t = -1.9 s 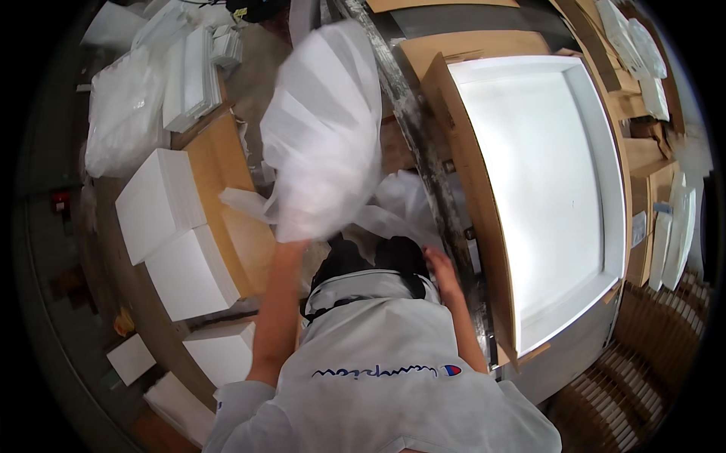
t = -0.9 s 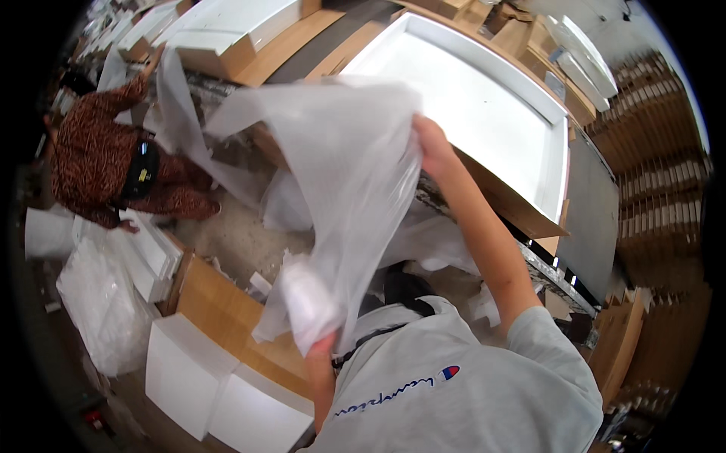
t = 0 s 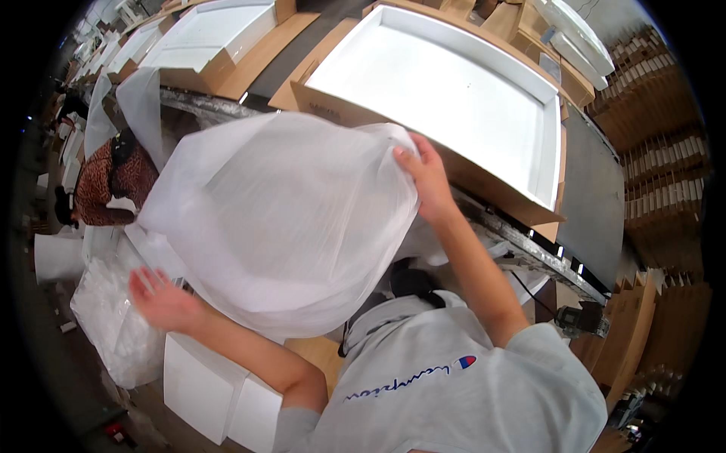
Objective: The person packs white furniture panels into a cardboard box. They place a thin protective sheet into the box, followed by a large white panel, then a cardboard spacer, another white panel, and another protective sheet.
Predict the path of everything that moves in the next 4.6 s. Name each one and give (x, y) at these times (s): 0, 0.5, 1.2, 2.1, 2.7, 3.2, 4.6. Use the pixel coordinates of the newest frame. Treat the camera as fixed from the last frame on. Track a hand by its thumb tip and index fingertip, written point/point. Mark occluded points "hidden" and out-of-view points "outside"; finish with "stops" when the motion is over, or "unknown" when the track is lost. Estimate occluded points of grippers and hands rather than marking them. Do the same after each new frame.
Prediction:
translucent foam protective sheet: (284, 215) (408, 151) (428, 127) (440, 93) (411, 95) (414, 100) (415, 94)
left hand: (135, 290)/(130, 276) (335, 184)/(304, 166) (353, 126)/(366, 128) (397, 34)/(398, 38) (353, 47)/(348, 46) (383, 69)/(372, 55) (396, 43)/(381, 31)
right hand: (402, 142)/(394, 141) (507, 122)/(489, 116) (437, 91)/(434, 90) (470, 97)/(467, 91) (473, 90)/(477, 79) (466, 86)/(467, 84) (460, 88)/(458, 76)

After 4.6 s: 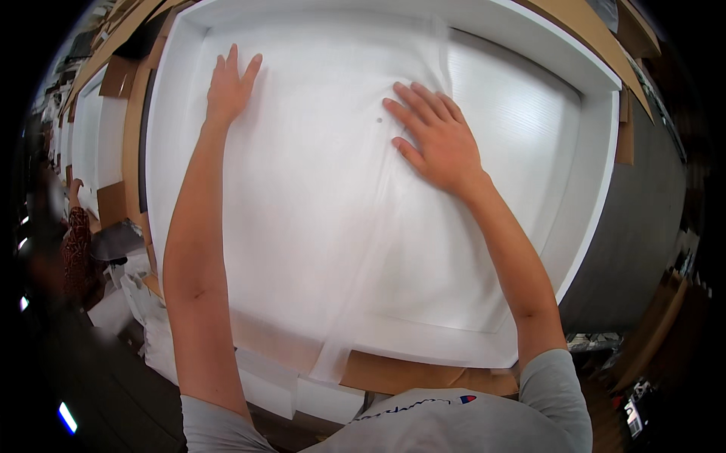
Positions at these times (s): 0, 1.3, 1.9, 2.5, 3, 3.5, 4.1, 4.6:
translucent foam protective sheet: (312, 187) (309, 210) (304, 233) (303, 251) (299, 192) (304, 198) (271, 195) (271, 195)
left hand: (260, 61)/(234, 48) (340, 374)/(332, 381) (359, 371)/(354, 375) (383, 377)/(377, 377) (364, 352)/(333, 339) (394, 356)/(376, 339) (373, 388)/(372, 385) (335, 396)/(338, 395)
right hand: (403, 136)/(395, 102) (407, 107)/(393, 71) (266, 179)/(239, 166) (176, 282)/(186, 267) (370, 69)/(368, 35) (363, 79)/(350, 41) (383, 87)/(385, 56) (356, 372)/(355, 360)

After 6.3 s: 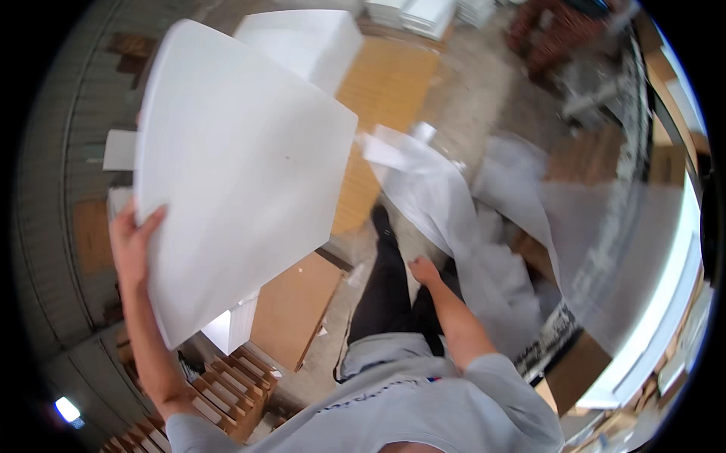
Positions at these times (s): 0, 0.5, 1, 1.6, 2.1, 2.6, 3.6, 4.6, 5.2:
foam-lined cardboard box: (647, 283) (647, 283) (647, 283) (647, 283) (647, 283) (647, 283) (655, 345) outside hidden
large white furniture panel: (238, 170) (389, 139) (681, 211) (662, 299) (658, 283) (657, 279) (657, 279) hidden hidden
right hand: (407, 260)/(413, 260) (519, 230)/(493, 213) (654, 356)/(648, 342) (596, 408)/(590, 403) (607, 391)/(601, 387) (633, 345)/(640, 347) (583, 363)/(602, 374) (347, 329)/(345, 321) (293, 404)/(295, 402)

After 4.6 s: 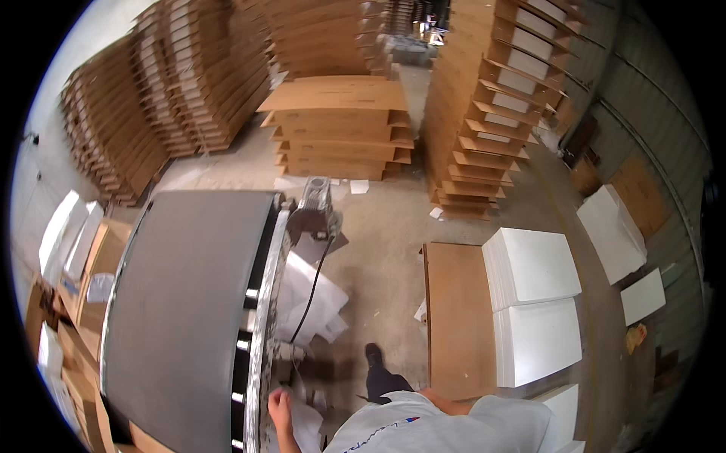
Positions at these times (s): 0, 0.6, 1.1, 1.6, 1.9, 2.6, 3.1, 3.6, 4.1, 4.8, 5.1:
printed foam-lined cardboard box: (335, 96) (335, 96) (335, 96) (335, 96) (335, 96) (348, 92) (342, 93) (352, 94) (365, 101) (294, 112) (227, 200)
left hand: (283, 397)/(282, 394) (439, 84)/(429, 21) unknown
right hand: (415, 399)/(418, 398) (430, 257)/(429, 258) (433, 260)/(433, 264) (413, 165)/(413, 167) (394, 135)/(396, 144) (396, 128)/(395, 133) (428, 110)/(428, 112) (427, 103)/(430, 107) (433, 98)/(433, 103) (391, 81)/(384, 84) (281, 88)/(275, 94)

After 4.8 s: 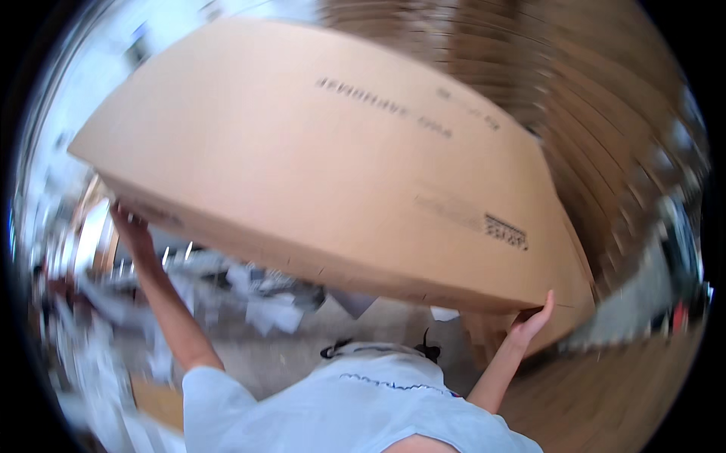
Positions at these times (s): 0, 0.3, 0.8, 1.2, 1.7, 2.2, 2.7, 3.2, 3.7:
printed foam-lined cardboard box: (335, 170) (188, 196) (182, 237) (191, 241) (160, 246) (128, 225) (138, 229) (145, 207) (134, 210)
left hand: (112, 210)/(119, 199) (136, 334)/(141, 327) (222, 447)/(224, 442) (176, 412)/(179, 408) (137, 307)/(140, 306) (155, 287)/(167, 286) (111, 280)/(117, 279) (108, 275)/(115, 276) (96, 253)/(99, 251)
right hand: (550, 290)/(541, 278) (358, 119)/(359, 120) (208, 190)/(217, 178) (212, 213)/(223, 204) (197, 203)/(211, 192) (142, 213)/(144, 207) (128, 277)/(123, 270) (169, 225)/(169, 222) (177, 240)/(185, 232)

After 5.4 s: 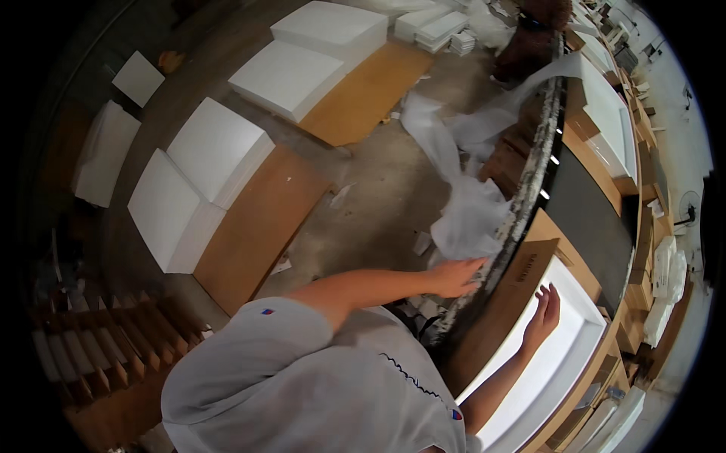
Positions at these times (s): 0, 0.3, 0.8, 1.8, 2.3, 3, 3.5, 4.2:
white furniture panel with rounded corner: (213, 147) (213, 147) (213, 147) (227, 163) (235, 165) (221, 154) (201, 164) (244, 193)
left hand: (473, 287)/(481, 258) (217, 256)/(221, 257) (246, 316)/(250, 317) (226, 183)/(236, 187) (243, 198)/(252, 196) (223, 212)/(233, 216) (182, 213)/(180, 215) (181, 190)/(184, 165)
right hand: (547, 298)/(550, 288) (411, 275)/(405, 278) (355, 184)/(359, 183) (244, 152)/(239, 145) (264, 168)/(260, 158) (276, 128)/(282, 134) (257, 139)/(257, 146) (326, 215)/(349, 200)

